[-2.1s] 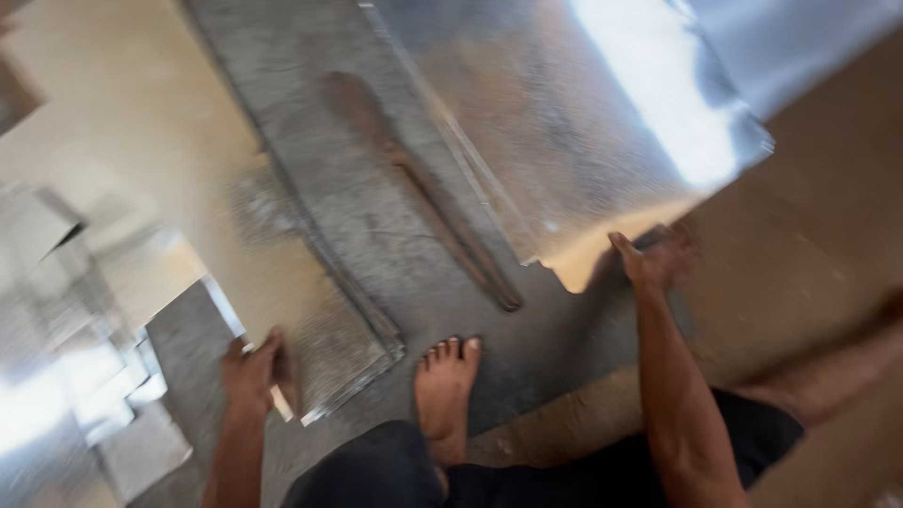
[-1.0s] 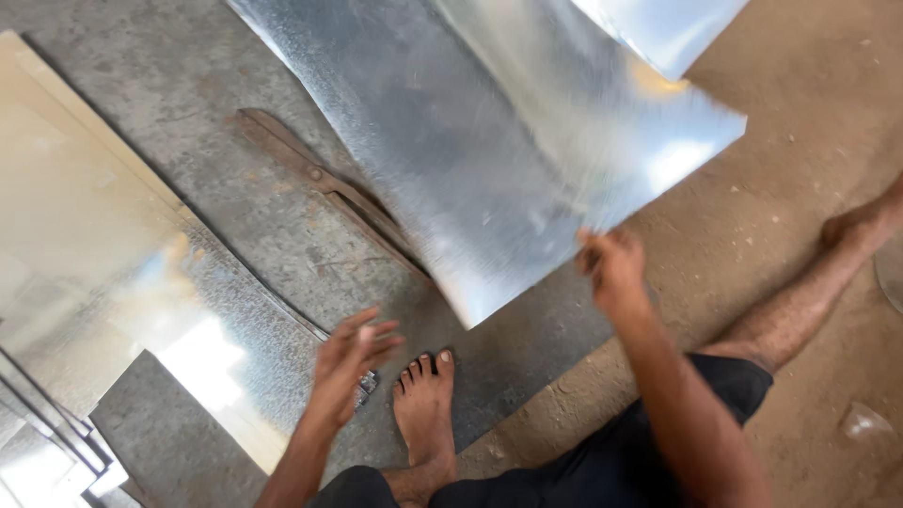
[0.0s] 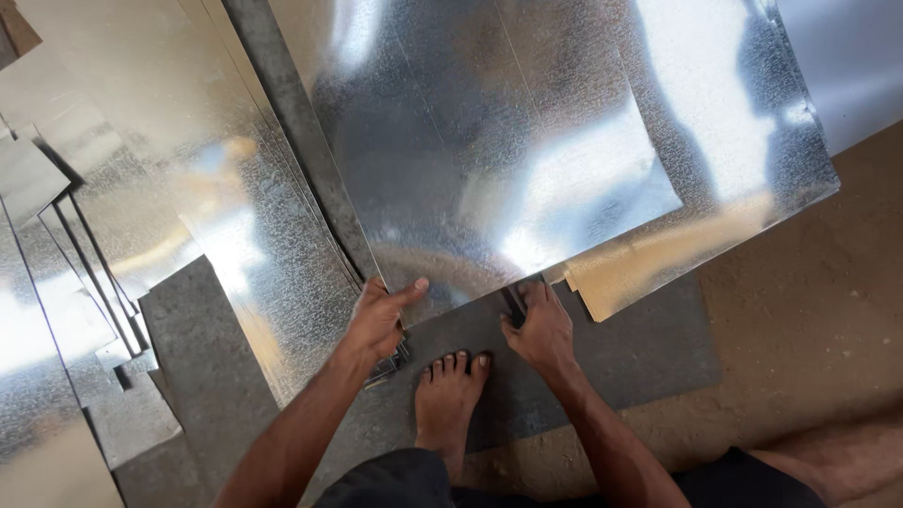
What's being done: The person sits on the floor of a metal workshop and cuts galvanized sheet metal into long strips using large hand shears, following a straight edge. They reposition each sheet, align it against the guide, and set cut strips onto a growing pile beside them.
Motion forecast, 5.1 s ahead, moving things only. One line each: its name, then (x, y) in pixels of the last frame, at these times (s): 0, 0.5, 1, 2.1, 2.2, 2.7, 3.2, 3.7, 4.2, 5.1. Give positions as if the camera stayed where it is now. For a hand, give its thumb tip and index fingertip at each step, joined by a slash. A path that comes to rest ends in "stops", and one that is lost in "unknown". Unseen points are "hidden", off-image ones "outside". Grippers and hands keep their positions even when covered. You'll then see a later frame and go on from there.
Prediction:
large rusty hand shears: (505, 279) (531, 311) (511, 294) (506, 272) (509, 273) (514, 276) (507, 270) (513, 275) (513, 289) (505, 267)
galvanized metal sheet: (480, 120) (482, 108) (473, 121) (483, 130) (482, 125) (480, 121) (485, 126) (483, 141) (478, 154) (478, 164)
left hand: (419, 278)/(412, 270) (386, 176)/(386, 169) (375, 175)/(363, 161) (383, 189)/(376, 178) (383, 184)/(379, 175) (394, 186)/(377, 166) (407, 243)/(390, 222) (425, 277)/(410, 258) (404, 249)/(394, 235) (430, 303)/(424, 287)
right hand: (506, 317)/(527, 289) (587, 453)/(592, 435) (564, 452)/(553, 450) (556, 426)/(559, 420) (561, 421)/(561, 411) (563, 424)/(581, 454) (558, 418)/(561, 410) (567, 417)/(566, 416) (561, 417)/(576, 442) (561, 403)/(566, 410)

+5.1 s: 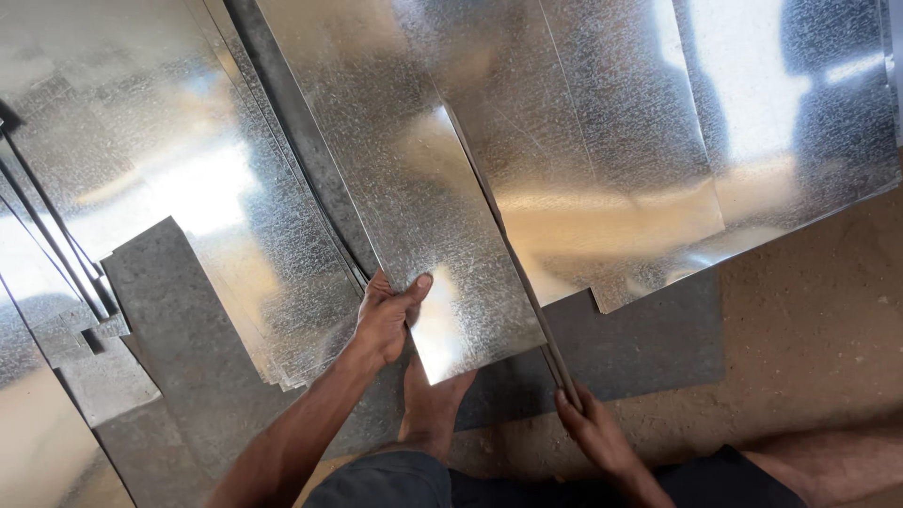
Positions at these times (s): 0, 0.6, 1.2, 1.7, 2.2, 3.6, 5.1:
large rusty hand shears: (511, 257) (496, 225) (471, 180) (444, 184) (365, 152) (219, 9) outside
galvanized metal sheet: (494, 155) (496, 157) (547, 137) (572, 136) (572, 130) (549, 111) (540, 110)
long galvanized metal strip: hidden hidden (404, 191) (407, 201) (399, 187) (345, 184) (163, 187)
left hand: (431, 289)/(426, 270) (440, 306)/(436, 286) (436, 315)/(434, 291) (429, 328)/(433, 304) (432, 323)/(433, 305) (413, 334)/(409, 313) (336, 335)/(327, 305)
right hand: (553, 390)/(557, 393) (551, 377)/(558, 378) (525, 327)/(529, 304) (511, 277)/(520, 247) (498, 264)/(505, 253) (462, 178)/(474, 169) (626, 314)/(624, 315)

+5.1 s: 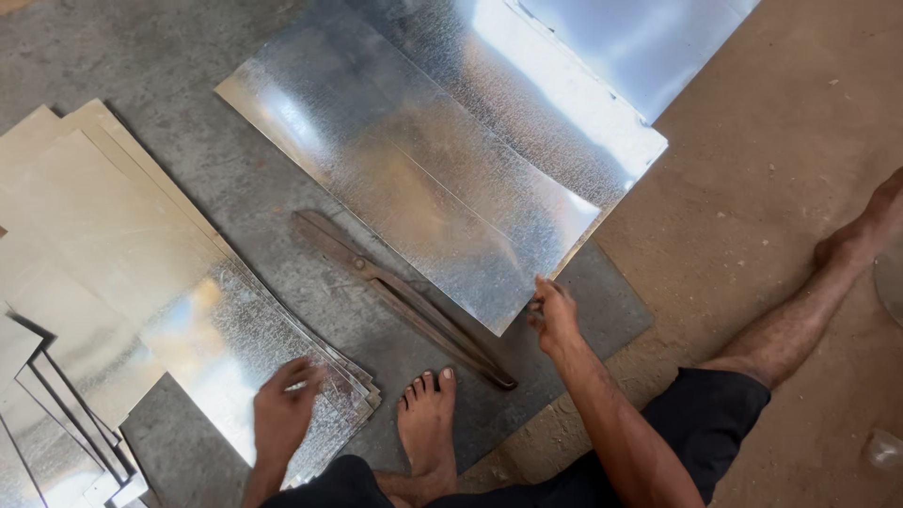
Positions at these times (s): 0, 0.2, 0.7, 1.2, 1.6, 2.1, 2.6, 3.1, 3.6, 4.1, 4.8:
large rusty hand shears: (399, 295) (399, 295) (399, 295) (367, 273) (417, 290) (370, 253) (368, 255) (370, 255) (372, 260) (381, 272) (377, 279)
galvanized metal sheet: (409, 176) (421, 197) (359, 190) (322, 143) (318, 161) (337, 189) (337, 192) (333, 192) (330, 193) (341, 209) (350, 229)
left hand: (320, 373)/(310, 359) (382, 333)/(404, 323) (383, 320)/(387, 319) (345, 286)/(345, 290) (308, 235)/(300, 228) (316, 265)/(307, 256) (312, 266)/(304, 256) (307, 259)/(302, 254) (314, 264)/(305, 260) (346, 308)/(336, 304) (349, 320)/(339, 309)
right hand: (537, 280)/(541, 284) (519, 303)/(520, 310) (500, 294)/(493, 305) (500, 358)/(505, 327) (549, 412)/(544, 394) (512, 395)/(512, 397) (510, 393)/(513, 399) (510, 392)/(521, 405) (511, 393)/(524, 403) (514, 402)/(538, 415) (515, 410)/(534, 418)

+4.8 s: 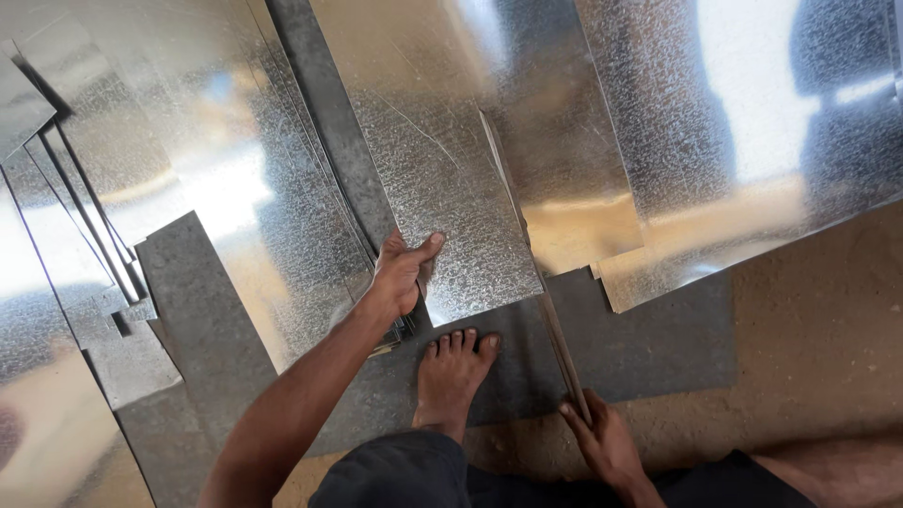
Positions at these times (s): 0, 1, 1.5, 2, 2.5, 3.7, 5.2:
large rusty hand shears: (536, 271) (523, 237) (516, 230) (489, 170) (472, 163) (386, 42) (382, 241)
galvanized metal sheet: (480, 134) (480, 154) (478, 168) (522, 139) (525, 126) (511, 88) (523, 83)
long galvanized metal strip: hidden hidden hidden (421, 186) (416, 180) (386, 167) (208, 153)
left hand: (437, 241)/(429, 222) (458, 300)/(452, 280) (456, 316)/(451, 292) (454, 326)/(451, 295) (458, 324)/(456, 301) (455, 332)/(455, 307) (295, 298)/(283, 279)
right hand: (563, 401)/(573, 410) (569, 379)/(580, 364) (558, 382)/(562, 374) (548, 328)/(553, 300) (536, 309)/(538, 287) (499, 223)/(509, 216) (566, 249)/(637, 199)

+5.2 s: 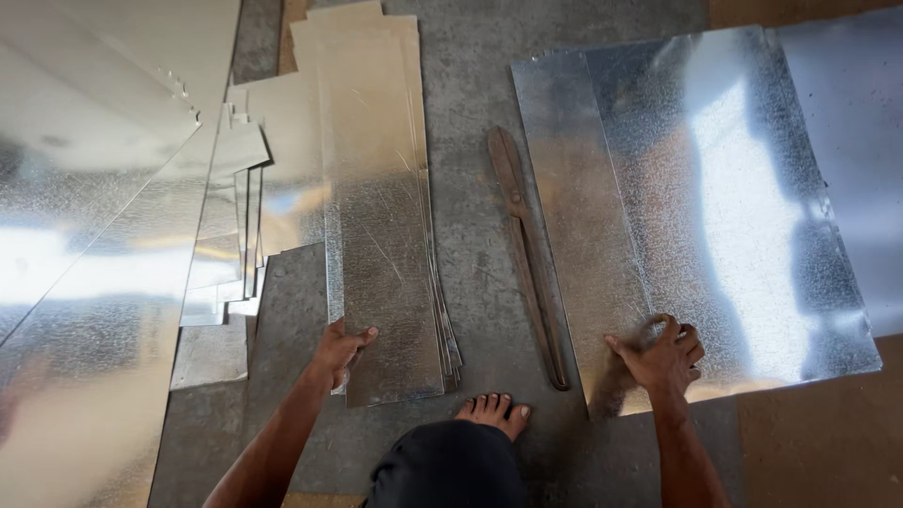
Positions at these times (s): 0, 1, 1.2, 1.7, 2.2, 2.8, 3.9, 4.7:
large rusty hand shears: (525, 251) (525, 251) (525, 251) (525, 251) (525, 251) (525, 251) (525, 251) (574, 327)
galvanized metal sheet: (586, 219) (573, 231) (500, 199) (374, 208) (389, 208) stops
galvanized metal sheet: (720, 212) (720, 212) (720, 212) (720, 212) (720, 212) (687, 275) (600, 201) (627, 174)
left hand: (374, 332)/(366, 317) (519, 362)/(496, 321) (475, 311)/(466, 302) (367, 333)/(353, 328) (403, 358)/(394, 333) (408, 352)/(407, 336) (494, 322)/(496, 322) (485, 253)/(487, 253)
right hand: (605, 342)/(664, 316) (637, 302)/(634, 312) (556, 290)/(551, 287) (675, 371)/(755, 397) (718, 378)/(744, 407) (705, 394)/(696, 400) (605, 390)/(592, 391) (575, 448)/(597, 434)

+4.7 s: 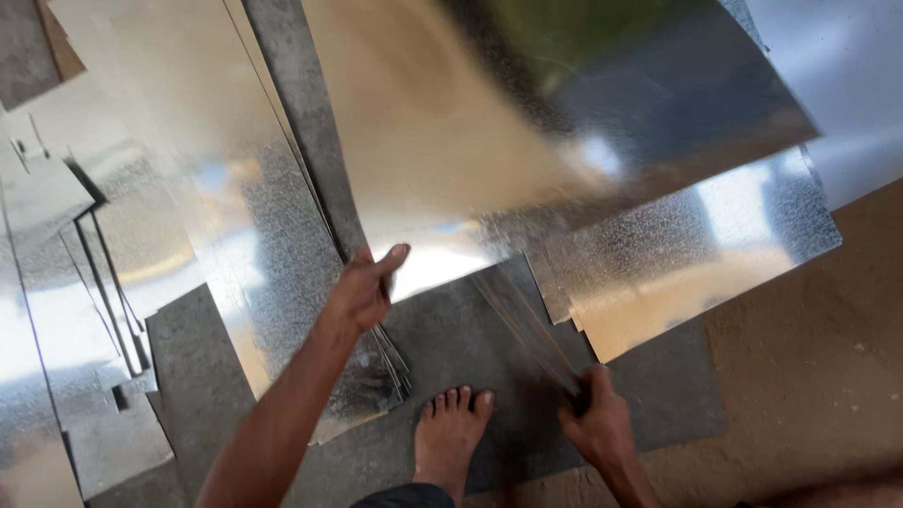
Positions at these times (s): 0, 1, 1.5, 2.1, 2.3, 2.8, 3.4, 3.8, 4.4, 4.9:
large rusty hand shears: (522, 327) (513, 307) (518, 303) (521, 307) (520, 305) (523, 309) (518, 318) (517, 316) (512, 305) (512, 320)
galvanized metal sheet: (543, 106) (483, 138) (485, 145) (490, 141) (490, 143) (492, 146) (489, 173) (486, 190) (490, 211) (485, 213)
left hand: (403, 243)/(407, 242) (394, 217)/(393, 214) (395, 222)/(393, 216) (397, 219)/(395, 214) (405, 221)/(396, 208) (409, 227)/(396, 214) (424, 286)/(410, 272) (440, 338)/(431, 323) (428, 322)/(416, 306) (435, 345)/(425, 327)
right hand: (562, 410)/(582, 387) (557, 469)/(549, 459) (560, 465)/(554, 450) (566, 458)/(570, 451) (570, 454)/(564, 461) (565, 459)/(572, 476) (564, 471)/(574, 483) (572, 465)/(579, 456) (580, 479)/(575, 450) (572, 465)/(584, 479)

